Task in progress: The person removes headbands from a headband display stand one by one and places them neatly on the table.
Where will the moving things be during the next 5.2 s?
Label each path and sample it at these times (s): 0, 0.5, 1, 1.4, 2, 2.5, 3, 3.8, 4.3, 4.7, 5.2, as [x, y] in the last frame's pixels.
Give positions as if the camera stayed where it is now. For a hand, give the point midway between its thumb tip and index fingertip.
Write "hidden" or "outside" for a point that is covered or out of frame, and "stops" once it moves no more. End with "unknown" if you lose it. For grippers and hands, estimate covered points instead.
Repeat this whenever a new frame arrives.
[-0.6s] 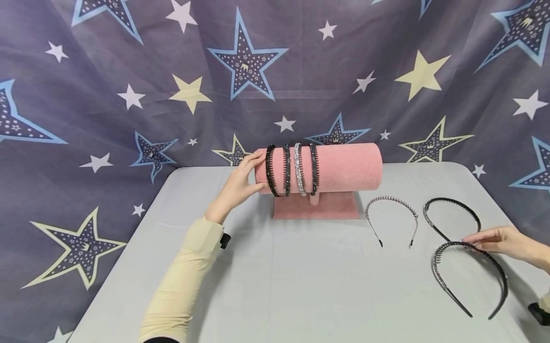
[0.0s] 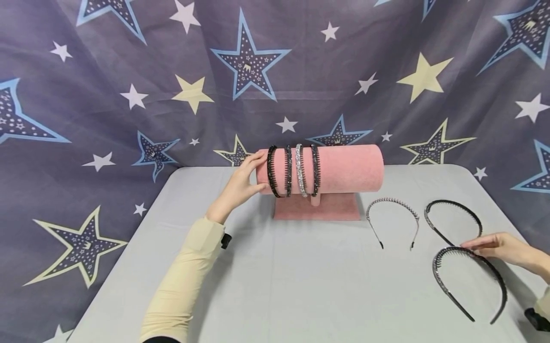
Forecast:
right hand: [459, 249] [458, 248] [450, 238] [433, 229] [404, 220] [379, 210] [353, 203] [325, 189] [314, 180] [309, 176] [306, 174]

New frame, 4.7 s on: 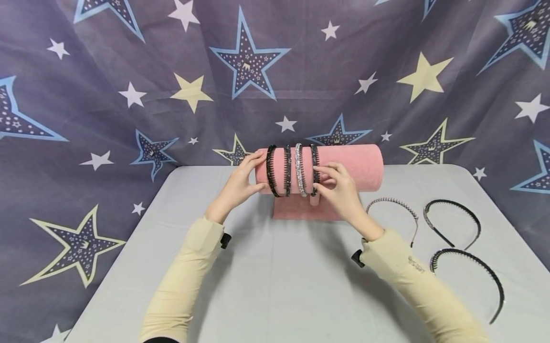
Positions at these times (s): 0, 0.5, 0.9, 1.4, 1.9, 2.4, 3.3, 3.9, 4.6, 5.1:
black beaded toothed headband: [315, 170] [315, 170] [317, 170] [323, 170] [330, 169] [334, 168] [336, 167] [343, 166] [355, 166] [364, 165]
right hand: [309, 176] [305, 174] [306, 173] [314, 172] [321, 169] [324, 167] [327, 167] [335, 168] [346, 168] [355, 168]

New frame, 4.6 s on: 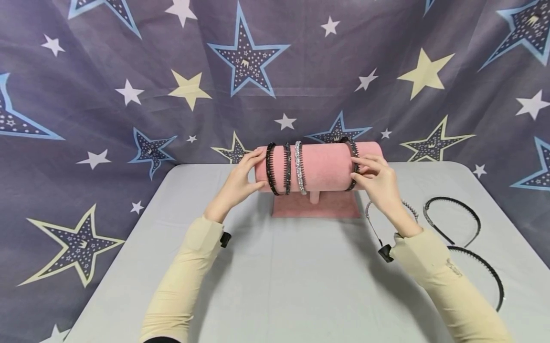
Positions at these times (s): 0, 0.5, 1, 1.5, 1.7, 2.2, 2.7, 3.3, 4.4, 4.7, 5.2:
black beaded toothed headband: [355, 164] [364, 163] [377, 163] [384, 163] [386, 164] [390, 164] [397, 164] [413, 163] [411, 176] [408, 182] [402, 193]
right hand: [346, 166] [355, 166] [367, 165] [374, 165] [376, 166] [381, 165] [387, 165] [404, 170] [412, 188] [411, 193] [408, 203]

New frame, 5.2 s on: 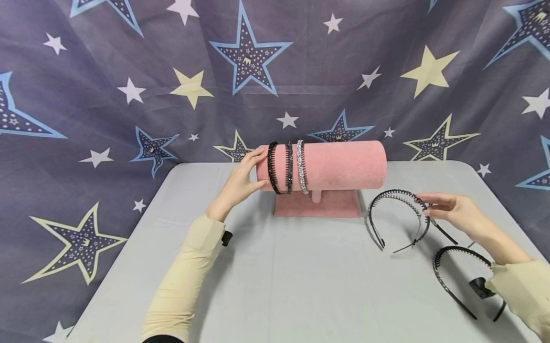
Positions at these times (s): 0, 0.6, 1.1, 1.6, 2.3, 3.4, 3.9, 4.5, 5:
black beaded toothed headband: [405, 192] [399, 205] [394, 216] [393, 229] [392, 242] stops
right hand: [411, 203] [406, 213] [404, 224] [402, 234] [400, 247] [399, 254] [402, 251] [390, 231] [368, 212]

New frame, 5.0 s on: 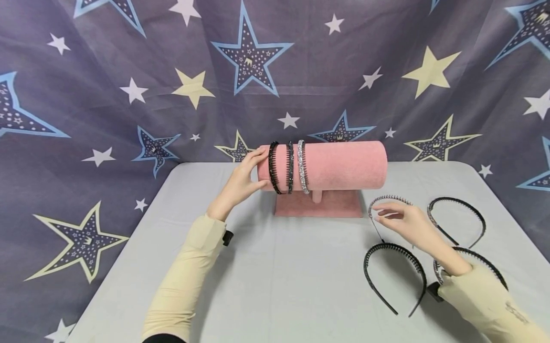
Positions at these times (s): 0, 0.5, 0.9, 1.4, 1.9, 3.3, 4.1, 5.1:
silver rhinestone headband: [302, 167] [302, 167] [302, 167] [302, 167] [302, 167] [303, 164] [313, 163] [323, 164]
right hand: [368, 213] [346, 202] [329, 193] [311, 183] [299, 178] [294, 175] [305, 172] [315, 168]

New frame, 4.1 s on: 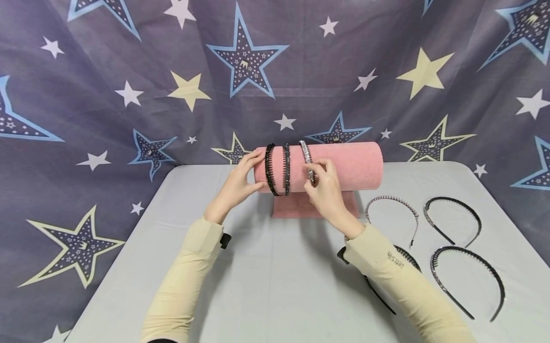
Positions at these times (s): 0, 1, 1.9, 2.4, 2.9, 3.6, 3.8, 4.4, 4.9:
silver rhinestone headband: [309, 164] [320, 165] [319, 163] [327, 164] [339, 163] [352, 162] [357, 162] [368, 162] [378, 161]
right hand: [301, 174] [312, 169] [311, 166] [319, 165] [331, 165] [344, 164] [348, 164] [359, 163] [367, 162]

